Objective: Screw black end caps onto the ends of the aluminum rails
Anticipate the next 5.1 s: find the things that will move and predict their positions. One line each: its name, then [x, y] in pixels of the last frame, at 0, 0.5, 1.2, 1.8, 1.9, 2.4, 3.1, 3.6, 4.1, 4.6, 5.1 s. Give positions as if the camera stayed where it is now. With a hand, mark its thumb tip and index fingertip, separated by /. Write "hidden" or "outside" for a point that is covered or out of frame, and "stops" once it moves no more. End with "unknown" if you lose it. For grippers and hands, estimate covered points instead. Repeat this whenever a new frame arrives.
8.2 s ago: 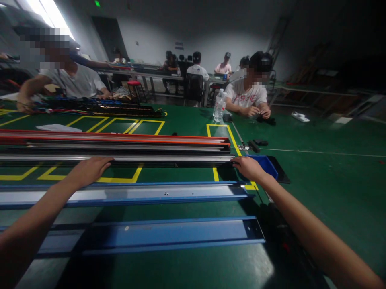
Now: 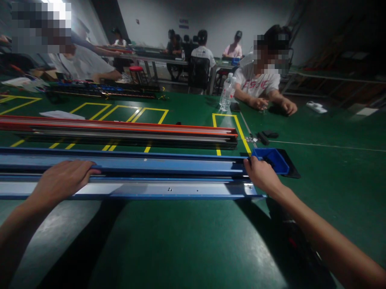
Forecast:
blue rail: [136, 165] [138, 161] [140, 155] [142, 152] [142, 152] [141, 155] [142, 155] [143, 152] [145, 149] [144, 149] [140, 149]
left hand: [95, 170]/[92, 170] [103, 165]/[98, 165] [109, 158]/[105, 155] [114, 154]/[112, 152] [114, 154]/[112, 151] [116, 154]/[114, 153] [118, 154]/[118, 153] unknown
right hand: [245, 160]/[249, 166] [243, 157]/[247, 162] [241, 151]/[245, 156] [236, 149]/[240, 154] [236, 149]/[240, 154] [234, 150]/[237, 157] [232, 157]/[235, 153] [233, 156]/[235, 151] [232, 155]/[234, 150] [232, 151]/[236, 149] [238, 164]/[237, 161]

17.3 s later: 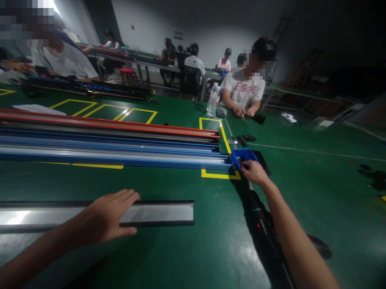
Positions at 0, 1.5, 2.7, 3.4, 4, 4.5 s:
black end cap: hidden [244, 163] [193, 210] [193, 209] [197, 208] [197, 208]
left hand: [132, 226]/[139, 205] [173, 229]/[181, 202] stops
right hand: [241, 166]/[239, 167] [248, 159]/[244, 158] [198, 207]/[196, 210] [202, 220]/[192, 209] [247, 166]/[244, 166] [240, 168]/[242, 162]

